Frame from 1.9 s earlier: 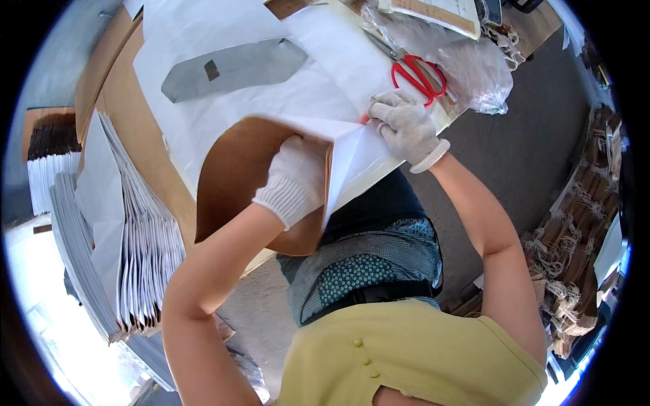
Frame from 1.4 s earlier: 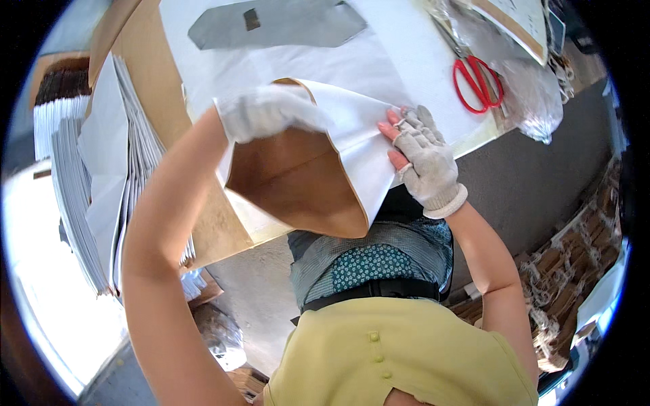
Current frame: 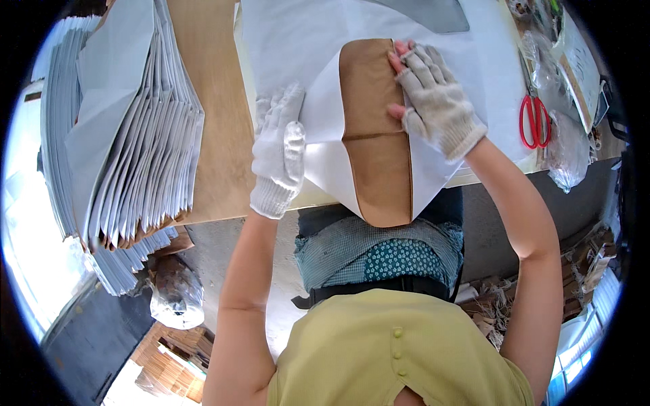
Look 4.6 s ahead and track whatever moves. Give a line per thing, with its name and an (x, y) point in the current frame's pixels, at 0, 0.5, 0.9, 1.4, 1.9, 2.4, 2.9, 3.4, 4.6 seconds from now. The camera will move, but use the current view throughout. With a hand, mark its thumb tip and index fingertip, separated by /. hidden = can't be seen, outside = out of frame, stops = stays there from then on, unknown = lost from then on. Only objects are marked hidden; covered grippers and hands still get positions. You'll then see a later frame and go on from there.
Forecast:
white paper bag with brown lining: (357, 81) (358, 73) (350, 42) (353, 28) (340, 50) (340, 50) (368, 77) (369, 76) (364, 59)
gray metal folding template: (421, 9) (421, 9) (421, 9) outside (370, 143) (368, 136) (373, 133) (380, 114) (376, 111)
left hand: (301, 119)/(296, 89) (340, 121)/(312, 79) (364, 106)/(337, 59) (316, 169)/(294, 130) (285, 177)/(280, 159) (300, 178)/(300, 161) (335, 174)/(332, 169) (336, 122)/(319, 91) (361, 122)/(351, 90)
right hand: (392, 103)/(394, 55) (397, 227)/(367, 209) (391, 103)/(384, 76) (496, 26)/(494, 24) (488, 124)/(486, 114) (473, 111)/(465, 93) (458, 149)/(457, 125) (440, 133)/(433, 88) (386, 108)/(376, 81)

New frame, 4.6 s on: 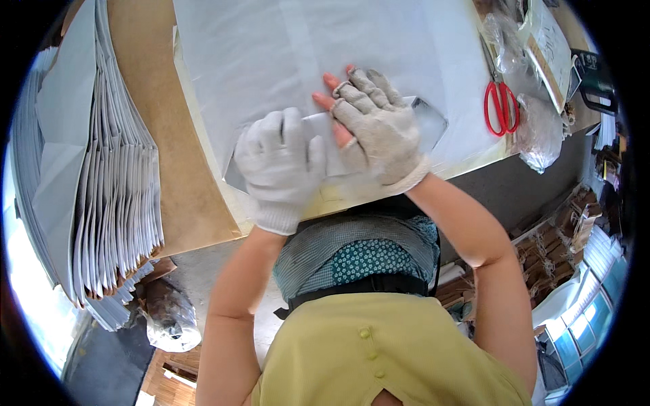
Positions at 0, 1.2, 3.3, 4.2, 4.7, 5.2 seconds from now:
white paper bag with brown lining: (315, 66) (90, 123) (57, 141) stops
gray metal folding template: (325, 134) outside hidden (378, 6) stops
white paper bag with brown lining: hidden hidden hidden (348, 77) (375, 76) (361, 80)
right hand: (339, 122)/(326, 95) (527, 1)/outside outside (417, 105)/(419, 71) (471, 154)/(464, 144) (470, 183)/(477, 176)

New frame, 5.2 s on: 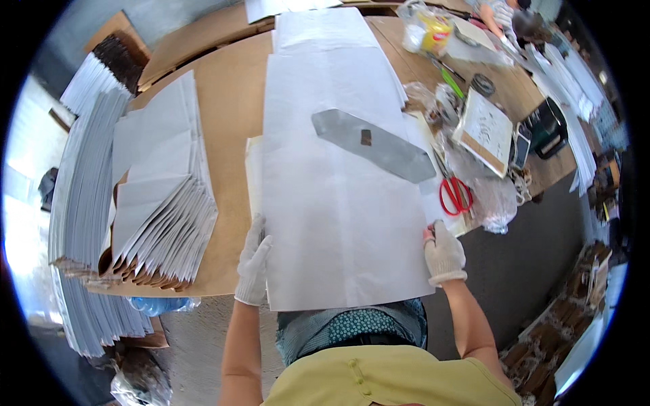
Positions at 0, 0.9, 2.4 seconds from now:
white paper bag with brown lining: (343, 173) (314, 185) (301, 181)
left hand: (271, 240)/(261, 220) (261, 228)/(246, 216) (266, 168)/(285, 160)
right hand: (425, 234)/(433, 232) (413, 230)/(420, 215) (298, 244)/(288, 233)

